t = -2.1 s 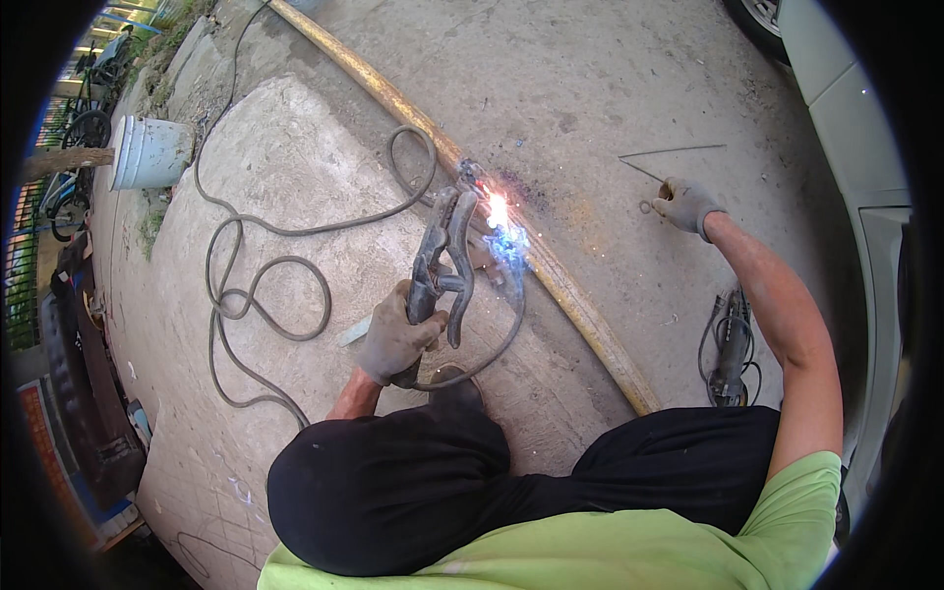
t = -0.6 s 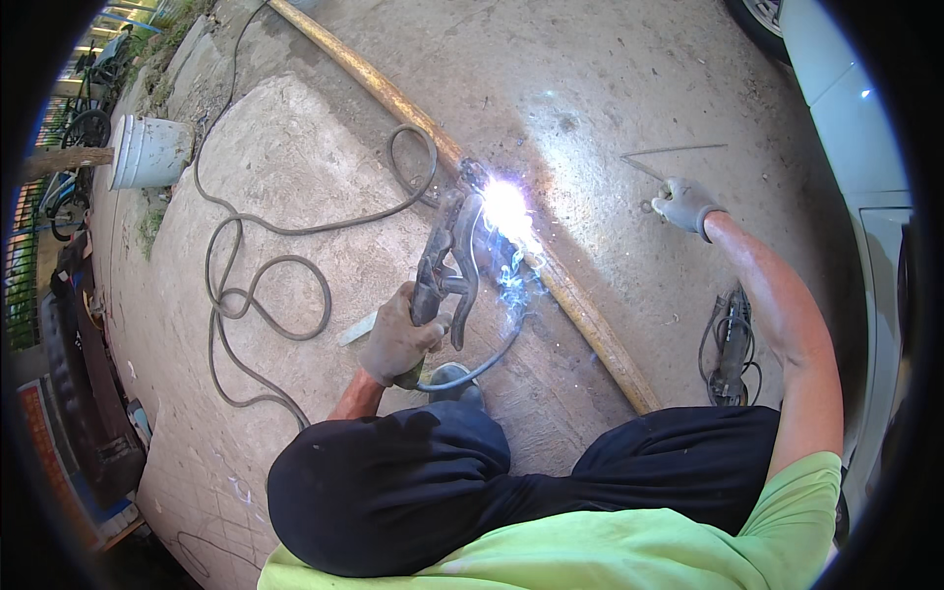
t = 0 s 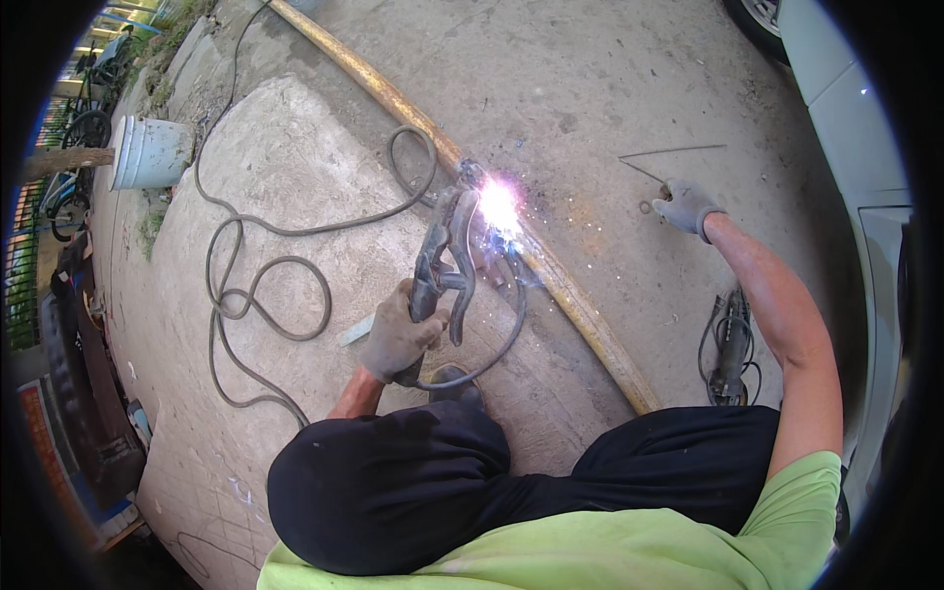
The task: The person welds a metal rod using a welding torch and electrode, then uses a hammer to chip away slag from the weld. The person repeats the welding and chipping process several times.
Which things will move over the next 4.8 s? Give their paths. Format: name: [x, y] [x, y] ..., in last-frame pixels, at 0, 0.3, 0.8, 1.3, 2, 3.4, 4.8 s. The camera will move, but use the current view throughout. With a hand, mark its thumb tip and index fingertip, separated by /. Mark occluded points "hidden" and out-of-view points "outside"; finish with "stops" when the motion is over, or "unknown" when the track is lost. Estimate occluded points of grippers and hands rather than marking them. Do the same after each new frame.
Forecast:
black electrode holder with welding rod: [432, 277] [431, 276] [432, 272] [430, 272] [430, 268] [428, 263] [433, 254]
left hand: [444, 315]/[430, 297] [444, 313]/[428, 294] [445, 308]/[429, 293] [443, 308]/[427, 292] [444, 305]/[426, 286] [444, 297]/[424, 282] [445, 291]/[427, 275]

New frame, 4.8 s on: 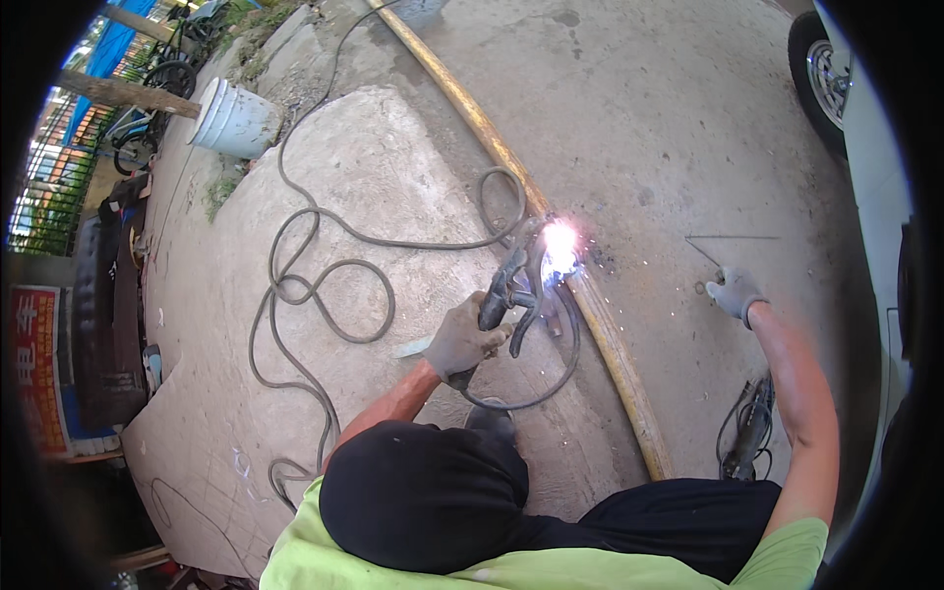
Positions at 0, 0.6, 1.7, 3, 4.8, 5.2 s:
black electrode holder with welding rod: [506, 292] [486, 279] [396, 231] [410, 235] stops
left hand: [509, 329]/[494, 310] [500, 315]/[484, 300] [398, 236]/[407, 238] [349, 306]/[352, 297] [622, 357]/[609, 353] outside/[748, 577]
right hand: [711, 286]/[720, 285] [704, 287]/[720, 283] [719, 353]/[723, 354] [613, 449]/[631, 420] [625, 428]/[647, 406] [622, 427]/[644, 407]

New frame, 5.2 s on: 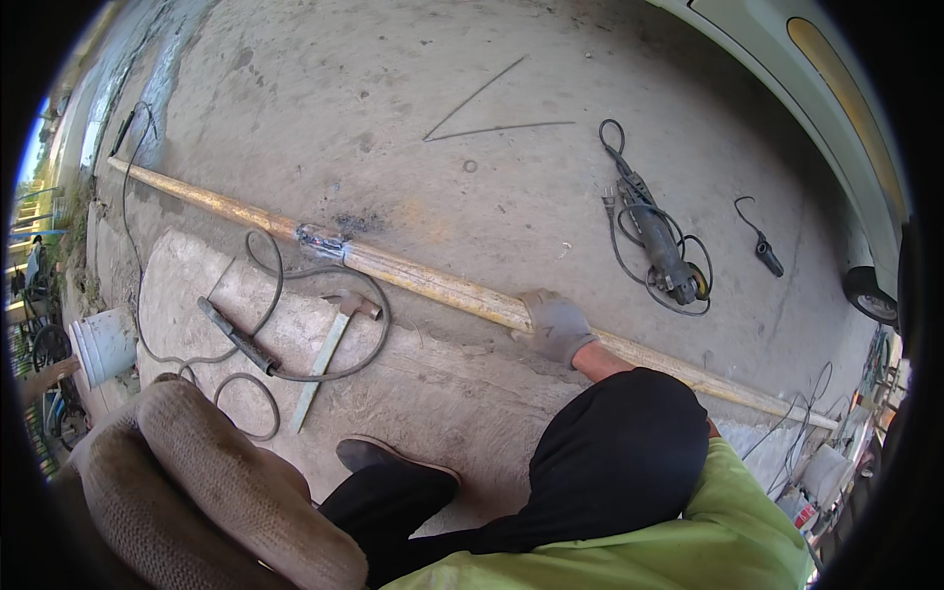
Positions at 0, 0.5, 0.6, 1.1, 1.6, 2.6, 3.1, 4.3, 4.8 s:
claw hammer with pale green handle: [327, 351] [327, 351] [327, 351] [327, 351] [327, 351] [339, 340] [305, 336] [249, 275] [262, 284]
long rusty yellow metal pipe: [341, 249] [341, 251] [342, 248] [349, 254] stops

